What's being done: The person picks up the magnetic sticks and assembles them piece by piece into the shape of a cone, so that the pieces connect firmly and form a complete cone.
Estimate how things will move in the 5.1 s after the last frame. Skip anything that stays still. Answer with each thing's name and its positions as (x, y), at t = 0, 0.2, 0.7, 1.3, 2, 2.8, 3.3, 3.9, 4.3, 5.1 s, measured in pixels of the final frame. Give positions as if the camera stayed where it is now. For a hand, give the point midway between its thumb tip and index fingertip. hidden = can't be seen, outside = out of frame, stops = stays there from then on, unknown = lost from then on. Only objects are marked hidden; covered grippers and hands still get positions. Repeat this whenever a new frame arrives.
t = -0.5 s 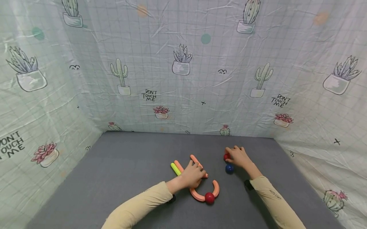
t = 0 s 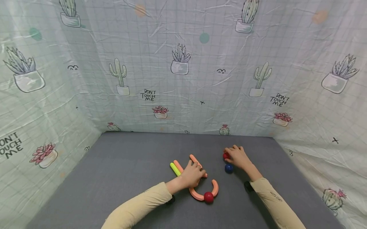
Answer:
red magnetic ball: (226, 156) (226, 156) (221, 160) (214, 170) (210, 172) (210, 174) stops
left hand: (201, 175) (201, 174) (201, 174) (200, 173) (200, 173) (200, 172) (199, 172) (200, 172) (200, 172) (192, 181)
right hand: (223, 156) (222, 157) (218, 162) (211, 172) (207, 174) (208, 176) (210, 177) (213, 181) (214, 184) (210, 174)

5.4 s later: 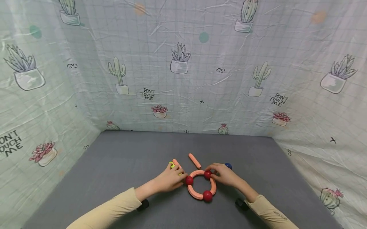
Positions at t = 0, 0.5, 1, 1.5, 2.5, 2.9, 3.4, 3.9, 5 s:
red magnetic ball: (208, 174) (210, 178) (212, 181) stops
red magnetic ball: (208, 196) (203, 199) (200, 198) stops
curved pink magnetic stick: (214, 186) (213, 191) (212, 193) stops
curved pink magnetic stick: (197, 172) (200, 174) (202, 174) stops
lime green magnetic stick: (172, 166) (172, 166) (176, 174) (175, 176) (180, 172) (184, 169) (189, 165) (194, 165) (195, 165)
left hand: (184, 181) (172, 174) (173, 173) (173, 175) (177, 173) (183, 172) (189, 167) (194, 164) (194, 164)
right hand: (207, 174) (209, 178) (211, 181) (211, 182) stops

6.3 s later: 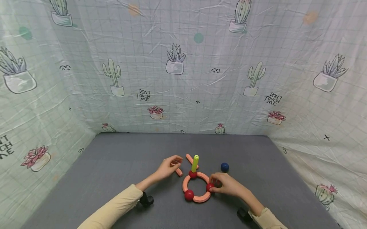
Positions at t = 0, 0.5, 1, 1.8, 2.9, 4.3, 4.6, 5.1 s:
red magnetic ball: (210, 188) (208, 189) (207, 191) (204, 191) (199, 187) stops
red magnetic ball: (189, 195) (187, 195) (183, 193) (182, 191) (177, 188) stops
curved pink magnetic stick: (202, 198) (200, 200) (196, 200) (194, 199) (189, 195) stops
curved pink magnetic stick: (185, 183) (184, 182) (183, 181) (182, 180) (178, 176) (181, 174) stops
curved pink magnetic stick: (204, 177) (204, 178) (203, 179) (202, 178) (197, 175) stops
straight pink magnetic stick: (178, 170) (178, 170) (177, 170) (176, 172) (174, 170) (178, 176) (180, 177) (181, 179)
left hand: (180, 163) (175, 167) (174, 170) (175, 173) (173, 172) (176, 170) (178, 173) (178, 174)
right hand: (209, 188) (209, 190) (207, 190) (203, 190) (199, 186) stops

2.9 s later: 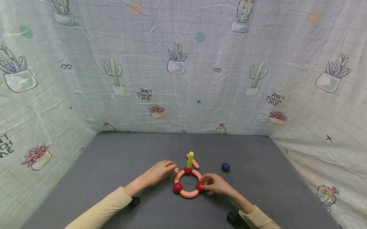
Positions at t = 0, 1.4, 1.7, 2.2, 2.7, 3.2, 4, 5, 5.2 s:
straight pink magnetic stick: (175, 170) (178, 176) (180, 177) (181, 178) stops
right hand: (199, 186) (199, 186) (200, 186) (199, 186) (199, 185) (201, 174) (199, 163) (191, 161) (192, 161)

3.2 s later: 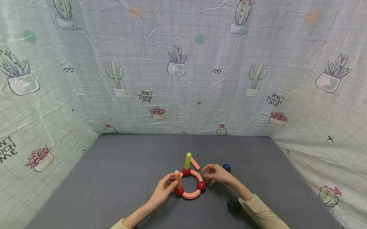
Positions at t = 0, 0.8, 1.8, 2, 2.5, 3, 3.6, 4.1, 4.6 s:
straight pink magnetic stick: (194, 163) (194, 163) (194, 163) (194, 163) (196, 162) (200, 160) (202, 163) (204, 170) (206, 172)
right hand: (202, 175) (200, 164) (192, 162) (193, 162) (194, 161) (198, 159) (200, 162) (202, 170) (203, 173)

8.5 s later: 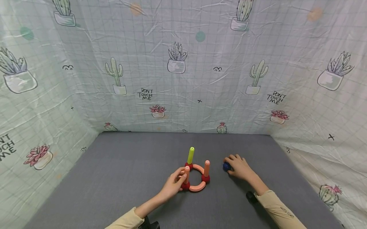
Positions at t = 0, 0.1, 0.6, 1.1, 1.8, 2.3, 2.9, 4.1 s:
blue magnetic ball: (227, 167) (227, 166) (226, 165) (221, 156) (216, 149) (207, 151) (198, 156) (193, 161)
right hand: (224, 168) (225, 168) (224, 166) (219, 158) (213, 150) (205, 153) (195, 158) (191, 162)

